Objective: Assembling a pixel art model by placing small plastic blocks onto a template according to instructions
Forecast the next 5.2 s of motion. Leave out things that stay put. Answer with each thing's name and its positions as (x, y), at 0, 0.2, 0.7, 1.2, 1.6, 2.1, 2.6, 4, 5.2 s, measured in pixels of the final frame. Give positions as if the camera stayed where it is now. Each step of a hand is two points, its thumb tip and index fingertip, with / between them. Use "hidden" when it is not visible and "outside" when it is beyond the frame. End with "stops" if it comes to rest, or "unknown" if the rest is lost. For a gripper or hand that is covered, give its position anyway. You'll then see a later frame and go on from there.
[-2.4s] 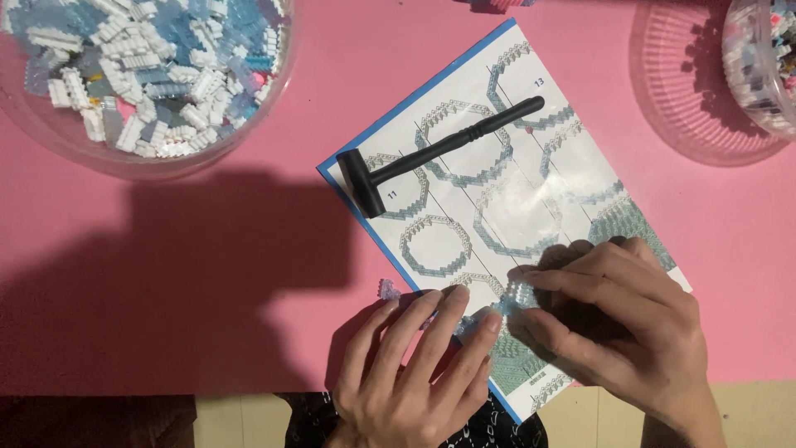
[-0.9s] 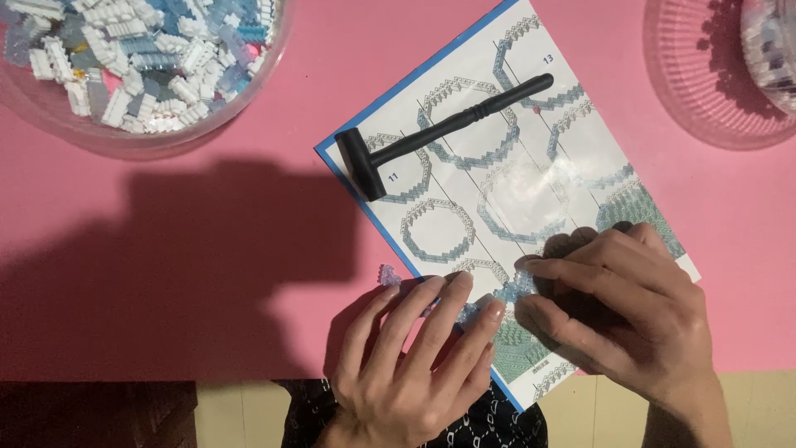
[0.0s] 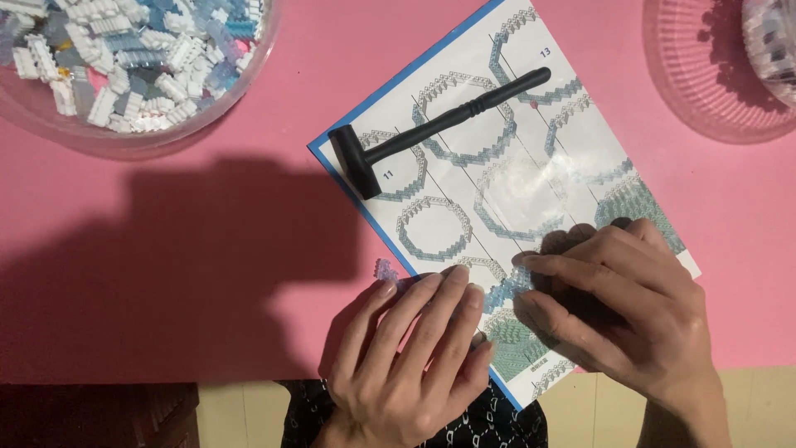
black toy hammer: (434, 126) (434, 126) (434, 126) (434, 126) (421, 124) (677, 339) (579, 317) hidden (625, 153)
left hand: (483, 342)/(479, 288) (482, 338)/(482, 291) (483, 338)/(481, 293) (479, 337)/(480, 300) (479, 358)/(477, 304) (483, 356)/(479, 296) (478, 354)/(479, 298) (486, 324)/(478, 318) (433, 293)/(448, 315)
right hand: (516, 300)/(531, 267) (515, 296)/(531, 267) (524, 298)/(531, 262) (532, 330)/(535, 267) (449, 106)/(433, 85) (743, 384)/(709, 369) (627, 356)/(616, 335) (383, 192)/(382, 141) (85, 15)/outside

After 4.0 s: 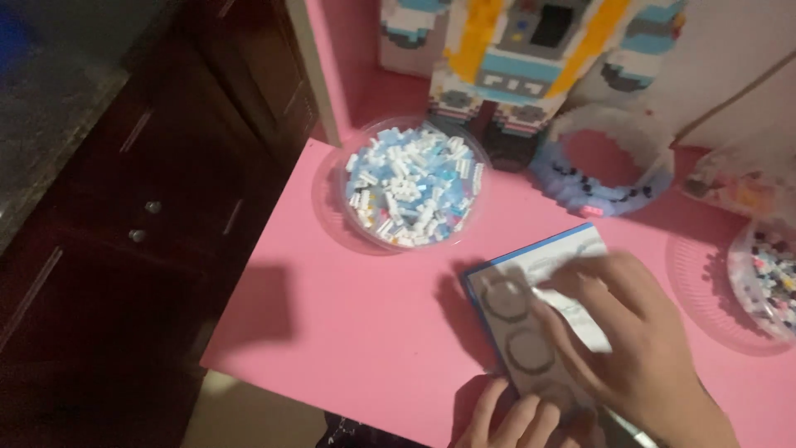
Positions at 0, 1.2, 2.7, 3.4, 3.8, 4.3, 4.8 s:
long white block: hidden hidden (625, 423) (609, 407) (607, 399) (597, 388) (593, 390)
left hand: (567, 428)/(555, 429) (525, 396)/(534, 418) (598, 442)/(584, 400) (601, 444)/(590, 401) (600, 442)/(589, 399) (594, 437)/(585, 401) (576, 426)/(589, 401)
right hand: (537, 308)/(546, 284) (403, 194)/(408, 177) (622, 436)/(637, 421) (616, 444)/(609, 388) (612, 421)/(604, 387) (601, 403)/(599, 374) (605, 404)/(599, 383)

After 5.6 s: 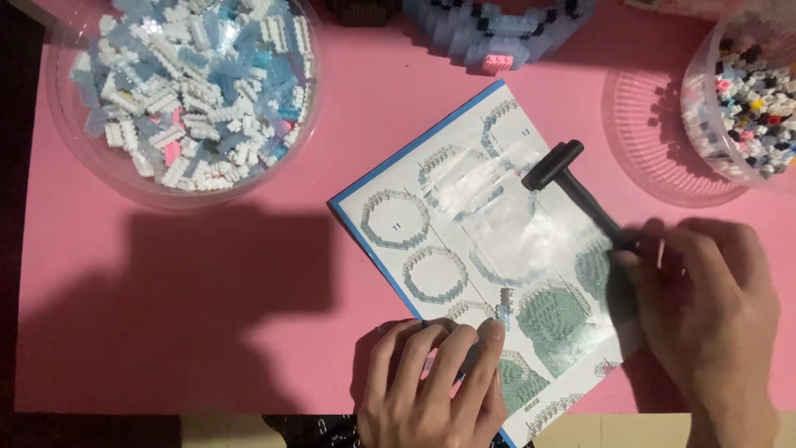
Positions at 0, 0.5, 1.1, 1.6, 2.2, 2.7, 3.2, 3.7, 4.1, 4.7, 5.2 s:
black toy hammer: (592, 209) (676, 333) (593, 368) (665, 246) (644, 236) stops
curved strip of translucent blue blocks: (466, 361) (468, 359) (467, 362) (469, 365) (473, 365) (429, 379) (332, 318) (321, 304) (335, 302) stops
long white block: (505, 300) (507, 299) (506, 302) (514, 307) (503, 329) (495, 351) (444, 359) (430, 350) (437, 355) (437, 349) (433, 350)
left hand: (485, 359)/(499, 325) (488, 360)/(500, 328) (486, 366)/(500, 334) (489, 353)/(501, 334) (466, 363)/(509, 339) (467, 353)/(492, 370) (425, 361)/(429, 364) (408, 333)/(411, 357) (420, 336)/(416, 356) (407, 327)/(416, 353) (398, 332)/(413, 352)
right hand: (628, 249)/(656, 234) (688, 383)/(703, 404) (608, 391)/(617, 383) (688, 295)/(695, 315) (793, 113)/(793, 96) (793, 97)/(757, 94) (758, 103)/(756, 92) (650, 278)/(619, 279) (516, 347)/(506, 335) (490, 357)/(469, 316) (462, 319)/(444, 315)

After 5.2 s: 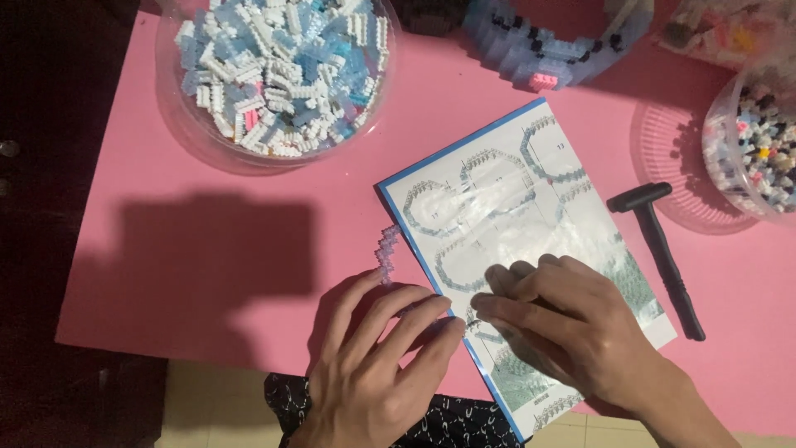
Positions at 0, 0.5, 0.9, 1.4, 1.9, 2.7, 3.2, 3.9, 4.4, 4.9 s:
curved strip of translucent blue blocks: (386, 274) (388, 273) (388, 273) (388, 273) (388, 271) (386, 267) (386, 276) (485, 340) (513, 336) (513, 336)
left hand: (440, 307)/(452, 327) (446, 304)/(457, 325) (444, 306)/(455, 325) (444, 302)/(456, 324) (442, 301)/(453, 322) (443, 301)/(452, 322) (440, 307)/(453, 326) (457, 352)/(431, 291) (486, 361)/(483, 267) (495, 361)/(482, 277)
right hand: (490, 309)/(478, 301) (497, 332)/(493, 309) (498, 338)/(478, 306) (504, 326)/(482, 321) (501, 326)/(481, 315) (474, 328)/(475, 315) (458, 349)/(474, 317) (558, 358)/(561, 337) (577, 378)/(575, 310) (614, 206)/(622, 199)

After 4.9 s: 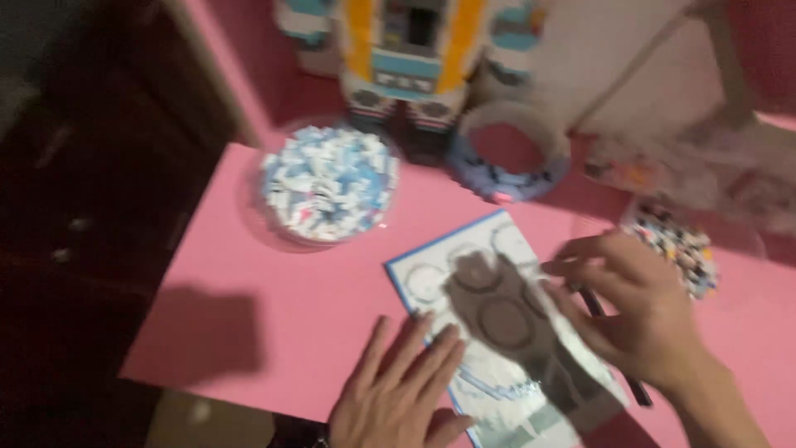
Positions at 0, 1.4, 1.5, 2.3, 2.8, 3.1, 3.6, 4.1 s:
curved strip of translucent blue blocks: (490, 391) (471, 379) (474, 379) (463, 389) (463, 398) stops
long white block: hidden hidden (501, 300) (480, 332) (484, 335) stops
left hand: (477, 415)/(464, 340) (452, 368)/(445, 364) (450, 369)/(446, 361) (460, 373)/(456, 353) (460, 375)/(458, 358) (460, 375)/(459, 358) (457, 374)/(455, 353) (461, 378)/(456, 361)
right hand: (547, 284)/(552, 280) (515, 299)/(511, 279) (516, 312)/(504, 297) (483, 339)/(482, 315) (493, 345)/(486, 330) (497, 349)/(491, 325) (494, 354)/(492, 331) (497, 347)/(494, 328)

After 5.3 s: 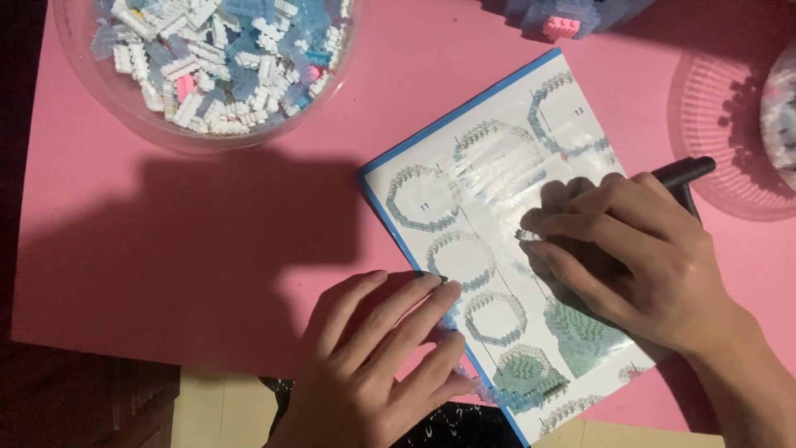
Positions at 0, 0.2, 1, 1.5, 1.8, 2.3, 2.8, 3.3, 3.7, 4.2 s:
curved strip of translucent blue blocks: (475, 383) (474, 390) (535, 386) (533, 371) (555, 361) (520, 375) (480, 355) (433, 328) (476, 321) (416, 322)
long white block: (555, 389) (559, 388) (592, 335) (579, 322) (586, 327) (572, 317) (532, 293) (501, 299) (512, 292) (477, 319)
left hand: (493, 371)/(449, 341) (502, 417)/(446, 346) (555, 402)/(516, 369) (540, 438)/(531, 337) outside/(547, 350) (496, 381)/(497, 374) (479, 362)/(472, 348) (408, 339)/(421, 317) (516, 333)/(479, 319) (414, 309)/(432, 320)

